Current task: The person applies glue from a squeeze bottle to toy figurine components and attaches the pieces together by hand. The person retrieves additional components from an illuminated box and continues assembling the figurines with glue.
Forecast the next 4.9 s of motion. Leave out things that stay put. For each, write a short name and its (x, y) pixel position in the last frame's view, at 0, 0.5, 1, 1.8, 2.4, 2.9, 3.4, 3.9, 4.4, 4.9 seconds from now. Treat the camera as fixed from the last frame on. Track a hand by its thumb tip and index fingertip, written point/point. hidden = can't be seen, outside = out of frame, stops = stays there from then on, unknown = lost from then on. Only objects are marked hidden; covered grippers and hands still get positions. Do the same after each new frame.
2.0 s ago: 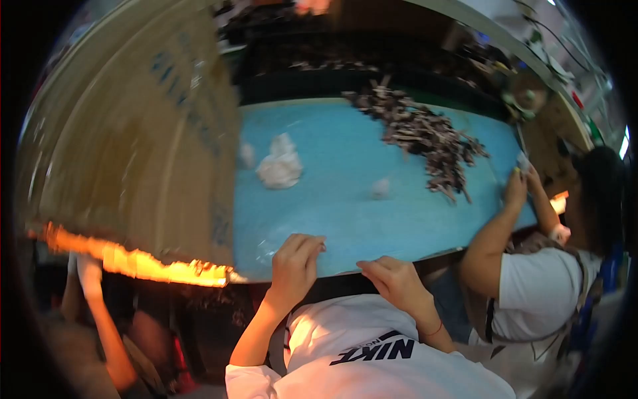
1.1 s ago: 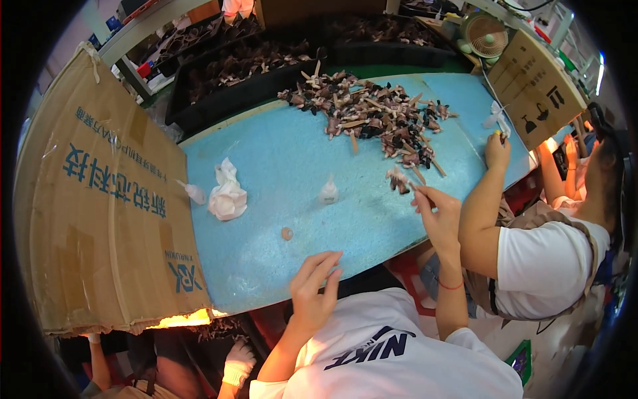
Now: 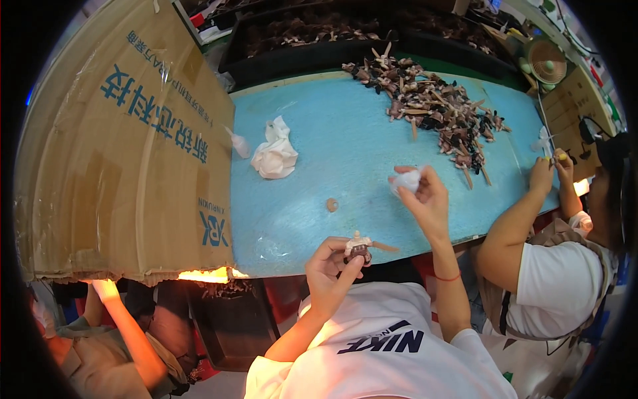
translucent glue squeeze bottle: (406, 182) (449, 254) (463, 267) (429, 283) (425, 285) (421, 286) (421, 289) (438, 271) (432, 283) (428, 285)
left hand: (357, 259)/(355, 248) (354, 259)/(343, 252) (355, 261)/(343, 254) (352, 270)/(340, 263) stops
right hand: (401, 189)/(407, 176) (442, 261)/(450, 246) (470, 280)/(467, 258) (418, 298)/(439, 271) (407, 298)/(436, 271) (404, 298)/(429, 271) (399, 303)/(427, 276) (428, 280)/(439, 263) (415, 296)/(442, 275) (408, 304)/(439, 270)

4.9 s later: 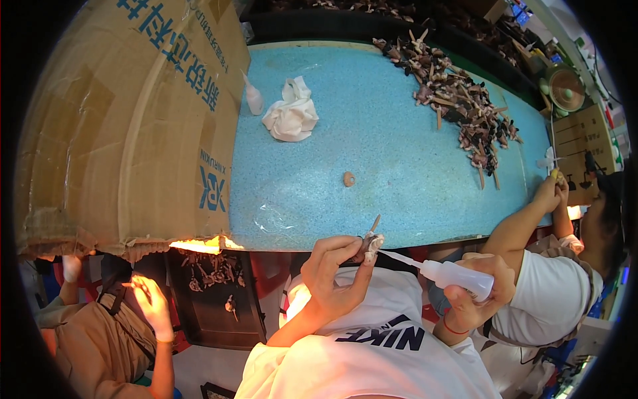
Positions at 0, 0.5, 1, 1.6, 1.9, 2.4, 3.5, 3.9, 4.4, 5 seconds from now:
translucent glue squeeze bottle: (459, 278) (454, 282) (457, 282) (461, 279) (460, 282) (461, 284) (451, 291) (461, 289) (459, 284) (464, 282)
right hand: (436, 296)/(464, 264) (429, 294)/(457, 270) (430, 296)/(455, 267) (436, 290)/(458, 268) (423, 313)/(462, 271) (428, 293)/(458, 273) (419, 305)/(447, 283) (428, 303)/(457, 281) (430, 299)/(455, 274) (437, 298)/(460, 274)

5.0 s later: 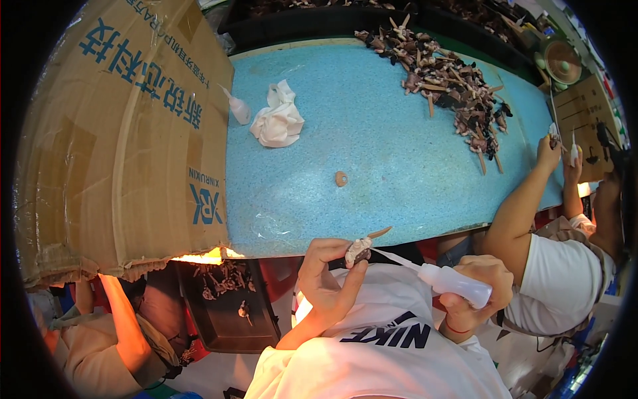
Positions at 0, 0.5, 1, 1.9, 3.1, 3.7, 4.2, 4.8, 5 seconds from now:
translucent glue squeeze bottle: (456, 284) (451, 284) (463, 273) (403, 137) (399, 140) stops
toy figurine with sword: (358, 252) (358, 253) (355, 253) (316, 228) (336, 233) (351, 240) (358, 246) stops
small round beige figurine head piece: (340, 179) (340, 179) (340, 179) (340, 179) (389, 202) (408, 211) (424, 216) (374, 254) (360, 258)
left hand: (362, 264)/(349, 252) (362, 264)/(349, 251) (359, 264)/(348, 251) (318, 238)/(314, 228) (335, 243)/(334, 232) (347, 254)/(347, 244) (359, 258)/(353, 245) (363, 255)/(345, 247) (358, 254)/(339, 250)
right hand: (431, 299)/(456, 272) (420, 315)/(460, 272) (448, 291)/(472, 259) (397, 149)/(401, 133) (395, 202)/(388, 197) (414, 211)/(407, 202) (428, 215)/(419, 203) (388, 252)/(384, 234) (374, 255)/(374, 239)

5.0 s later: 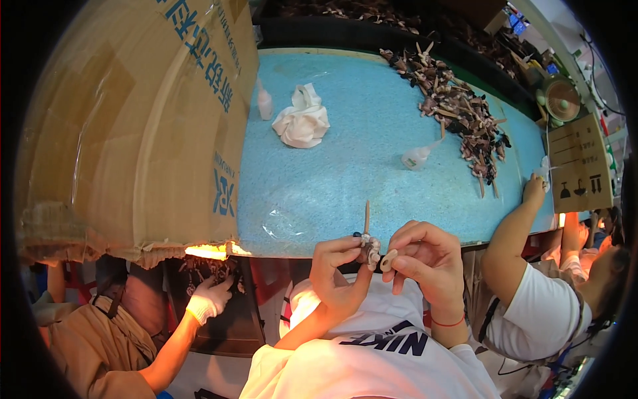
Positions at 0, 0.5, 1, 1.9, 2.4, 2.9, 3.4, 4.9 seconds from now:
toy figurine with sword: (369, 250) (365, 253) (368, 254) (368, 256) (372, 256) (376, 255) (384, 258) (401, 274)
small round beige figurine head piece: (389, 260) (381, 262) (385, 261) (383, 264) (385, 264) (391, 263) (397, 271) (413, 287)
left hand: (371, 260)/(356, 254) (363, 259)/(353, 257) (363, 260)/(357, 258) (358, 259)/(355, 263) (362, 259)/(360, 258) (368, 262)/(362, 255) (368, 268)/(375, 247) (394, 292)/(398, 261)
right hand: (397, 259)/(398, 244) (388, 260)/(390, 235) (389, 260)/(394, 237) (388, 263)/(393, 252) (388, 265)/(396, 256) (393, 264)/(401, 257) (401, 270)/(405, 262) (417, 283)/(409, 255)

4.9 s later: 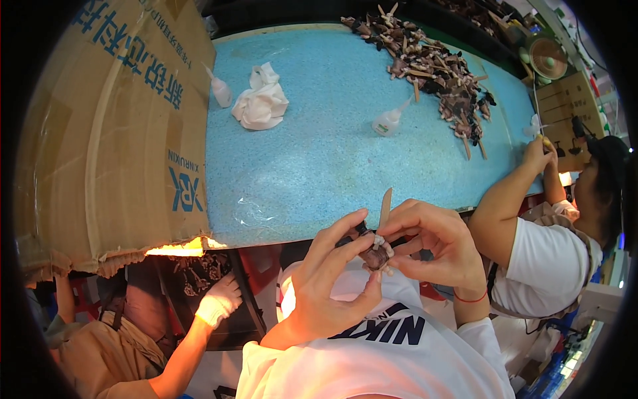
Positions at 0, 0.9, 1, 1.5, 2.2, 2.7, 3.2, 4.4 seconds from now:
toy figurine with sword: (376, 252) (372, 251) (374, 252) (376, 255) (376, 245) (360, 226) (373, 238) (390, 253)
small round beige figurine head piece: (387, 267) (383, 266) (385, 268) (389, 271) (389, 260) (341, 230) (351, 235) (392, 272)
left hand: (372, 272)/(370, 238) (367, 269)/(366, 238) (368, 272)/(369, 238) (370, 272)/(373, 238) (367, 270)/(371, 227) (338, 236)/(366, 210) (326, 233)/(372, 224) (398, 272)/(386, 227)
right hand: (396, 261)/(382, 231) (388, 261)/(375, 208) (392, 261)/(378, 207) (394, 265)/(380, 204) (389, 251)/(375, 192) (398, 233)/(406, 182) (383, 260)/(395, 224) (399, 269)/(409, 221)

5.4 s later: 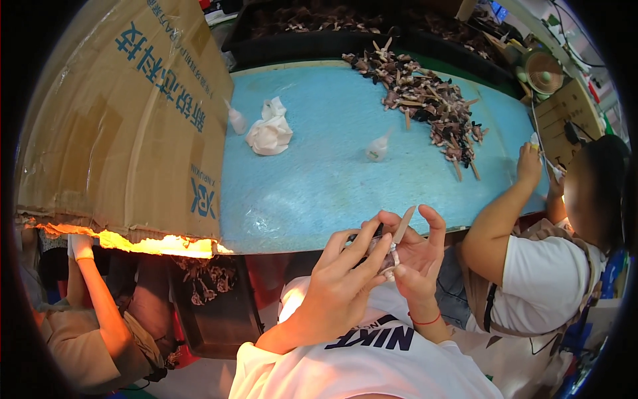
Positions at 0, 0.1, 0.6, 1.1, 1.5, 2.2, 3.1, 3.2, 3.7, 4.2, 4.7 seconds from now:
toy figurine with sword: (386, 255) (388, 257) (377, 252) (369, 249) (362, 248) (356, 247) (354, 248) (353, 249) (360, 246) (358, 243) (365, 246)
small round beige figurine head piece: (390, 274) (392, 275) (379, 268) (369, 264) (362, 263) (355, 262) (353, 262) (352, 263) (361, 260) (340, 241) (346, 241)
left hand: (383, 279)/(390, 237) (384, 279)/(392, 239) (368, 271)/(379, 238) (364, 263)/(369, 236) (355, 264)/(360, 236) (350, 262)/(350, 234) (350, 262)/(348, 234) (350, 263)/(348, 234) (363, 264)/(358, 230) (327, 241)/(365, 226) (328, 238)/(369, 231)
right hand: (394, 268)/(420, 203) (395, 270)/(423, 204) (385, 267)/(412, 209) (378, 264)/(399, 208) (369, 264)/(387, 209) (365, 263)/(381, 208) (364, 263)/(379, 207) (364, 263)/(379, 208) (370, 258)/(394, 193) (378, 257)/(386, 221) (377, 270)/(393, 239)

